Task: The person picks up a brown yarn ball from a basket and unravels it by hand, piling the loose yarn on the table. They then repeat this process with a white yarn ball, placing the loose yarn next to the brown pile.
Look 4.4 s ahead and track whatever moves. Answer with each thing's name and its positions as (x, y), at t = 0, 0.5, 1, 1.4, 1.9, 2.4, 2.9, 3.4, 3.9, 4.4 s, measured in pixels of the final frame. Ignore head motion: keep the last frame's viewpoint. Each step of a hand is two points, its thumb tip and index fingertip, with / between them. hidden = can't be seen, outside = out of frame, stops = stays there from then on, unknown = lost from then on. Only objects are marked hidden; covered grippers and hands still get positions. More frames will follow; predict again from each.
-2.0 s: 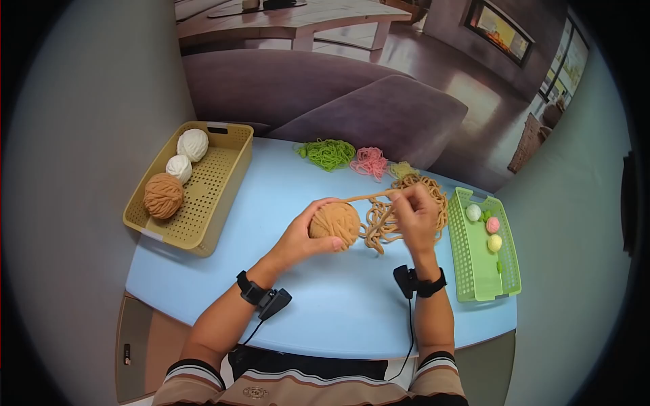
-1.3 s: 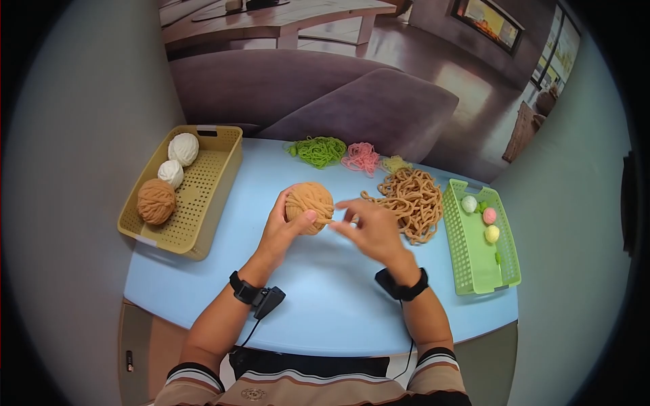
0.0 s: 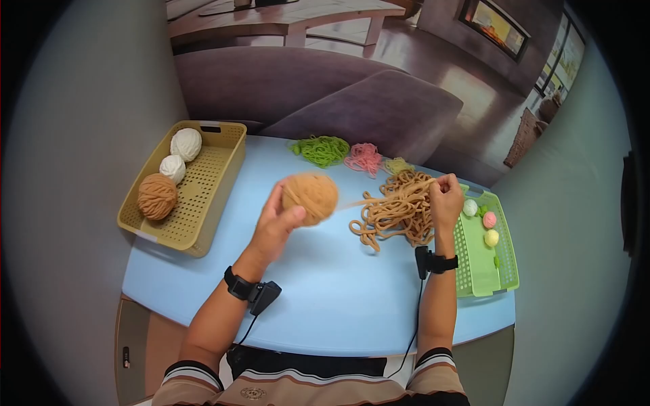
light brown yarn ball: (310, 198) (339, 174) (350, 186) (343, 174) (335, 190) (342, 201) (324, 166) (339, 193) (330, 171) (341, 201)
left hand: (302, 207)/(303, 178) (341, 185)/(336, 149) (346, 192)/(348, 162) (339, 183)/(347, 144) (337, 206)/(340, 166) (338, 217)/(347, 177) (326, 178)/(323, 146) (338, 211)/(344, 172) (330, 181)/(328, 149) (335, 213)/(345, 173)
right hand: (435, 181)/(438, 185) (351, 203)/(355, 173) (385, 206)/(382, 188) (362, 191)/(357, 186) (410, 172)/(412, 166) (363, 186)/(360, 181) (369, 190)/(374, 181) (407, 170)/(394, 180) (347, 195)/(351, 193) (422, 167)/(411, 180)

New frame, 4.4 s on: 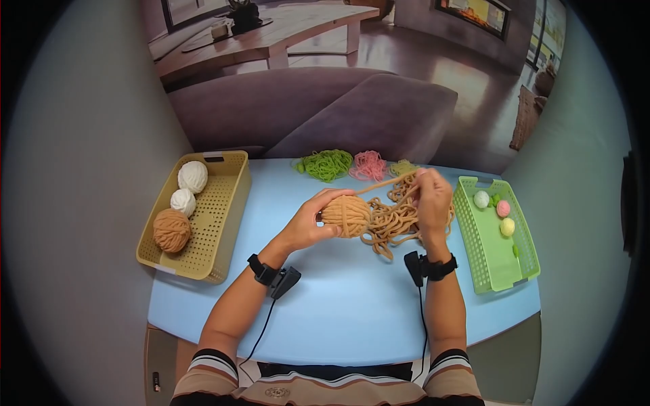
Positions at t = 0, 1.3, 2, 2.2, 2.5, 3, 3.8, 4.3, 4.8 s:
light brown yarn ball: (345, 216) (325, 186) (333, 198) (332, 198) (334, 196) (329, 193) (328, 196) (330, 201) (333, 207)
left hand: (341, 230)/(347, 188) (317, 193)/(325, 169) (341, 206)/(332, 172) (334, 204)/(329, 173) (335, 203)/(329, 171) (326, 194)/(324, 170) (325, 190)/(327, 169) (317, 190)/(332, 176) (332, 202)/(335, 182)
right hand: (422, 171)/(413, 185) (366, 196)/(371, 174) (356, 207)/(359, 204) (411, 181)/(410, 181) (386, 188)/(392, 169) (349, 207)/(349, 214) (344, 222)/(350, 186) (350, 222)/(350, 216) (432, 165)/(417, 175)

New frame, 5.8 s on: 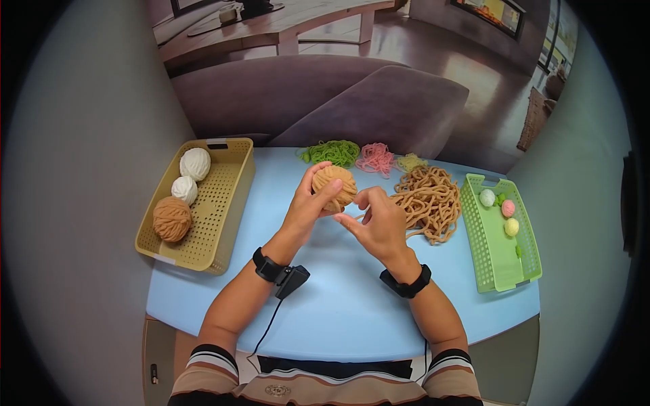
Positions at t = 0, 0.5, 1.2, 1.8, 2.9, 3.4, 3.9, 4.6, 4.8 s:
light brown yarn ball: (334, 188) (344, 196) (341, 190) (348, 215) (348, 216) (341, 204) (334, 194) (350, 214) (348, 210)
left hand: (338, 180)/(332, 166) (351, 197)/(347, 177) (344, 192)/(339, 165) (361, 221)/(361, 194) (358, 210)/(363, 195) (346, 202)/(349, 179) (333, 176)/(339, 172) (361, 221)/(361, 189) (357, 217)/(358, 188)
right hand: (341, 216)/(358, 201) (357, 208)/(358, 211) (457, 165)/(459, 158) (362, 201)/(364, 201) (353, 210)/(358, 203) (472, 161)/(463, 159) (363, 206)/(369, 192) (376, 197)/(376, 200) (443, 167)/(439, 170)

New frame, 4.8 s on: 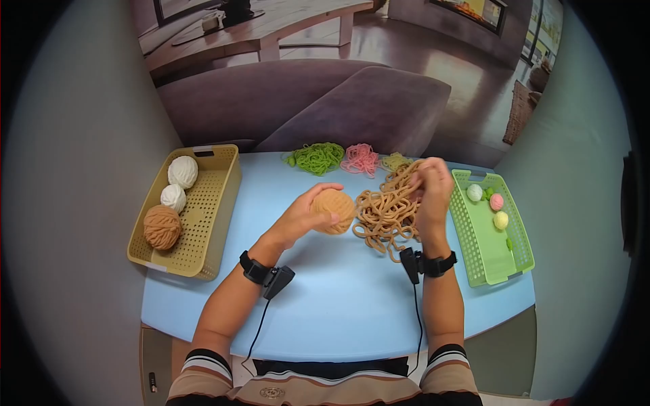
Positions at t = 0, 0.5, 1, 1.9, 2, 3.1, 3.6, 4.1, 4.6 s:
light brown yarn ball: (332, 211) (325, 198) (334, 216) (324, 203) (328, 206) (323, 190) (343, 218) (316, 194) (330, 207)
left hand: (340, 217)/(341, 189) (329, 193)/(329, 173) (345, 221)/(346, 195) (325, 188)/(332, 186) (334, 198)/(337, 192) (322, 183)/(319, 168) (357, 226)/(354, 196) (320, 185)/(321, 171) (324, 185)/(338, 185)
right hand: (425, 163)/(420, 167) (343, 210)/(350, 197) (360, 195)/(364, 195) (331, 216)/(337, 205) (338, 214)/(342, 209) (325, 224)/(333, 218) (367, 198)/(363, 205) (443, 167)/(440, 167) (333, 219)/(340, 213)

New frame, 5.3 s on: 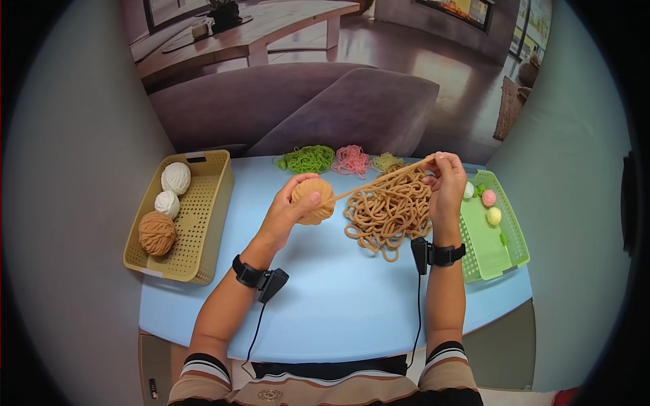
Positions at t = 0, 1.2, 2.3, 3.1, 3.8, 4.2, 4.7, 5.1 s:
light brown yarn ball: (312, 200) (322, 208) (313, 198) (312, 199) (318, 205) (321, 207) (305, 193) (323, 206)
pile of loose brown yarn: (392, 208) (392, 208) (392, 208) (392, 208) (392, 208) (392, 208) (398, 210) (408, 212)
green plastic basket: (483, 223) (483, 223) hidden (486, 225) (491, 205) (492, 194) stops
left hand: (317, 192)/(318, 178) (329, 213)/(329, 190) (323, 206)/(318, 177) (315, 194)/(320, 183) (324, 200)/(326, 187) (327, 205)/(329, 189) (305, 183)/(313, 177) (328, 200)/(331, 191)
right hand: (438, 154)/(433, 155) (455, 152)/(446, 157) (339, 206)/(338, 206) (429, 203)/(439, 187) (476, 201)/(474, 201) (477, 190)/(476, 189) (361, 227)/(356, 204) (388, 229)/(394, 220)

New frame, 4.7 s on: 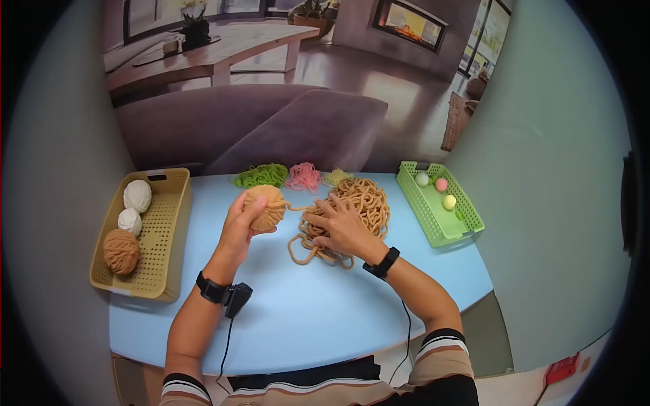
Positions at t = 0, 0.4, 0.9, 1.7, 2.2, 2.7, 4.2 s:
light brown yarn ball: (264, 207) (280, 219) (286, 214) (273, 228) (263, 210) (273, 223) (273, 223)
pile of loose brown yarn: (349, 216) (361, 221) (373, 217) (368, 216) stops
left hand: (264, 196)/(270, 192) (285, 212)/(287, 205) (289, 205)/(293, 200) (279, 217)/(280, 214) (263, 205)/(265, 194) (271, 209)/(281, 210) (278, 221)/(275, 206)
right hand: (316, 238)/(310, 217) (343, 239)/(347, 230) (354, 225)/(354, 211) (284, 230)/(281, 222) (357, 179)/(357, 176) (283, 231)/(281, 221) (372, 168)/(365, 171)

